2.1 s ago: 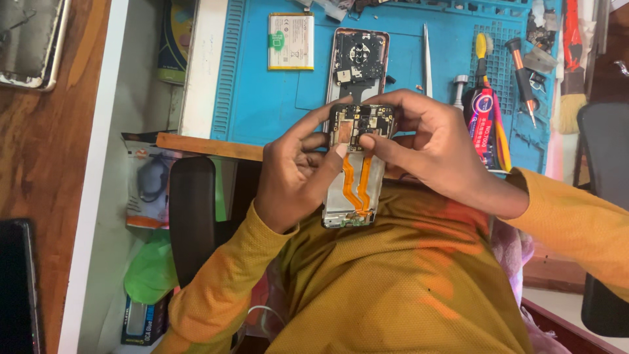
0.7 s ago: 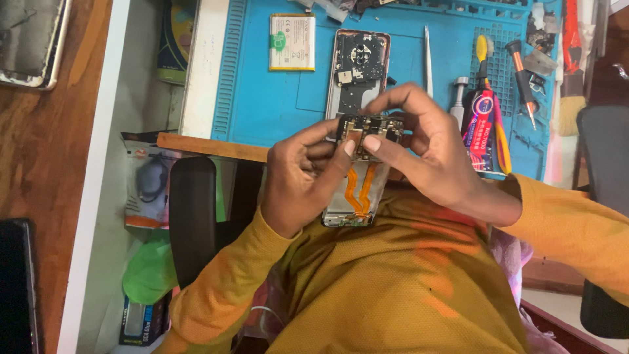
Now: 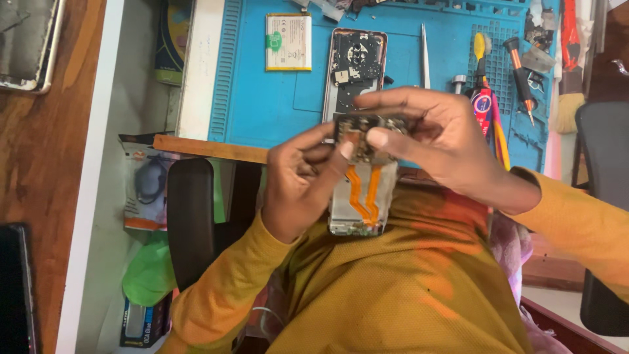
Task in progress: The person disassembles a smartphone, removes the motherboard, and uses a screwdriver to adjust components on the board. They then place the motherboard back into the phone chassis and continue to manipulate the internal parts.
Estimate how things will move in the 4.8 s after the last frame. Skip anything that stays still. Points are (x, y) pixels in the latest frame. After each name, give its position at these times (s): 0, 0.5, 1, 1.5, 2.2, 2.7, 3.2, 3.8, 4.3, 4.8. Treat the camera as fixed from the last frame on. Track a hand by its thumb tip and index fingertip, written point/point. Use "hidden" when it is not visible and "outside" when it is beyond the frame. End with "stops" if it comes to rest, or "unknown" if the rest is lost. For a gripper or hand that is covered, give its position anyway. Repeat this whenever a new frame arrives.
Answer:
open smartphone chassis with motherboard and orange flex cables: (365, 175) (354, 165) (353, 169) (349, 164) (353, 166) (362, 174) (360, 177) (360, 179) (358, 180) (358, 185)
left hand: (348, 149)/(348, 124) (338, 142)/(339, 110) (336, 138)/(341, 113) (329, 132)/(331, 107) (337, 140)/(338, 113) (355, 149)/(352, 104) (354, 155)/(351, 118) (354, 152)/(353, 115) (349, 152)/(347, 116) (355, 158)/(350, 121)
right hand: (377, 136)/(360, 108) (386, 124)/(369, 109) (379, 122)/(361, 108) (371, 129)/(349, 98) (377, 129)/(361, 107) (379, 132)/(364, 132) (379, 134)/(366, 130) (379, 128)/(363, 133) (375, 130)/(357, 126) (375, 141)/(357, 133)

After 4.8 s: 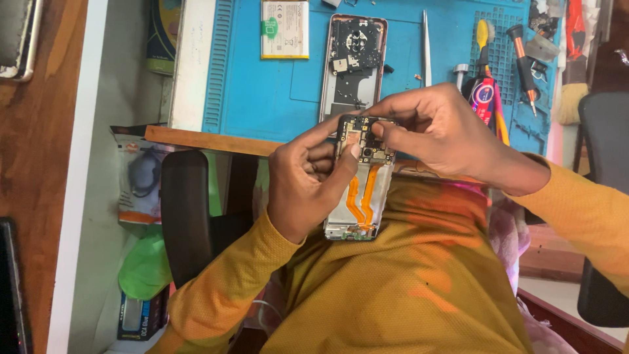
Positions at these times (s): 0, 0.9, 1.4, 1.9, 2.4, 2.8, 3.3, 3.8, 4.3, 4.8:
open smartphone chassis with motherboard and orange flex cables: (360, 178) (358, 175) (359, 174) (357, 171) (356, 170) (357, 168) (355, 169) (352, 163) stops
left hand: (357, 150)/(352, 111) (352, 147)/(344, 104) (352, 144)/(346, 101) (351, 144)/(345, 102) (346, 138)/(343, 100) (331, 127)/(343, 99) (336, 133)/(343, 102) (329, 121)/(336, 97) (335, 128)/(338, 100) (335, 126)/(337, 100)
right hand: (378, 133)/(359, 124) (369, 159)/(353, 121) (374, 149)/(348, 117) (377, 143)/(347, 111) (377, 138)/(345, 111) (375, 131)/(349, 106) (375, 138)/(349, 109) (382, 117)/(352, 96) (382, 117)/(355, 103) (380, 113)/(356, 101)

